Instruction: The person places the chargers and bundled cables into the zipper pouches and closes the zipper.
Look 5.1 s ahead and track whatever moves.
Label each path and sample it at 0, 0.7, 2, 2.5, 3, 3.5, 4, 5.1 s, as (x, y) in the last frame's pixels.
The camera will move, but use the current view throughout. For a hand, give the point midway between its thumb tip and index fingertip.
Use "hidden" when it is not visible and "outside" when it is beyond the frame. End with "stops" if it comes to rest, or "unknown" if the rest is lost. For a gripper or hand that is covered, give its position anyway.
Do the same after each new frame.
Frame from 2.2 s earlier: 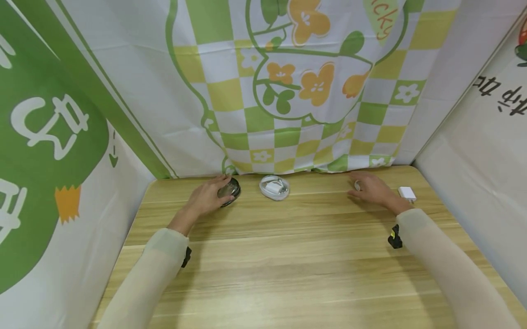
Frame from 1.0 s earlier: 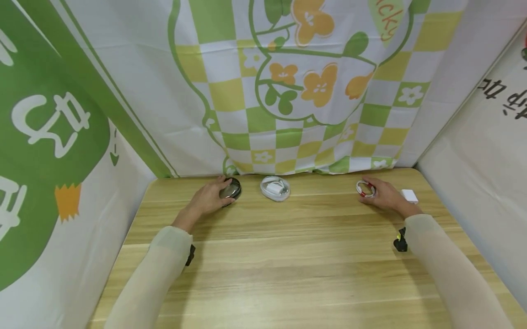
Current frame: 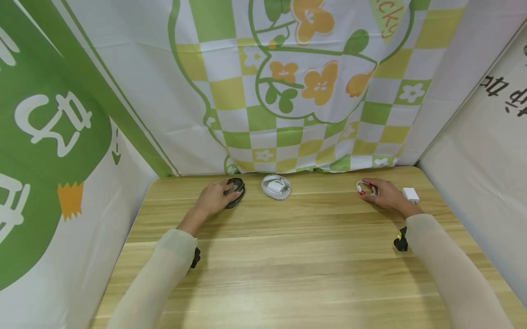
white coiled cable with red ties: (366, 188) (365, 188) (365, 188) (364, 188) (360, 184) (353, 181) (344, 177) (322, 176)
right hand: (353, 187) (352, 188) (352, 188) (352, 187) (348, 184) (343, 180) (334, 177) (312, 177)

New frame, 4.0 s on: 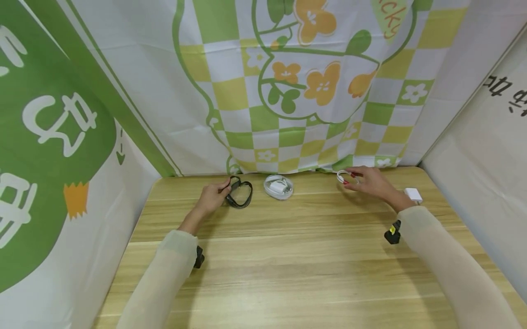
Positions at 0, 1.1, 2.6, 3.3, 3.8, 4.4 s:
white coiled cable with red ties: (346, 177) (324, 176) (295, 181) (280, 185) (273, 187) (263, 189)
right hand: (336, 177) (314, 177) (287, 181) (273, 184) (264, 186) (255, 189)

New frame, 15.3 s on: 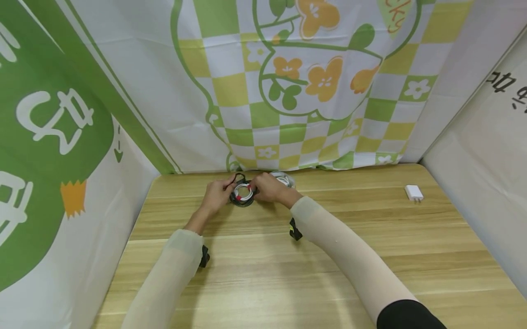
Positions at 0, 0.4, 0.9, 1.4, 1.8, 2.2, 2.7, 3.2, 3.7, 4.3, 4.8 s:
right hand: (247, 193) (247, 194) (246, 193) (246, 190) (247, 186) (251, 185) (259, 184) (268, 183) (277, 183) (289, 182) (300, 180)

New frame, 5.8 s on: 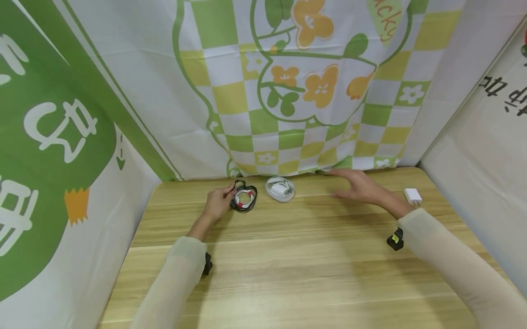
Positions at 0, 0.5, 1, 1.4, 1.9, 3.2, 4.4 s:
right hand: (322, 183) (337, 182) (349, 183) (361, 183) (377, 183) (393, 192) (395, 196)

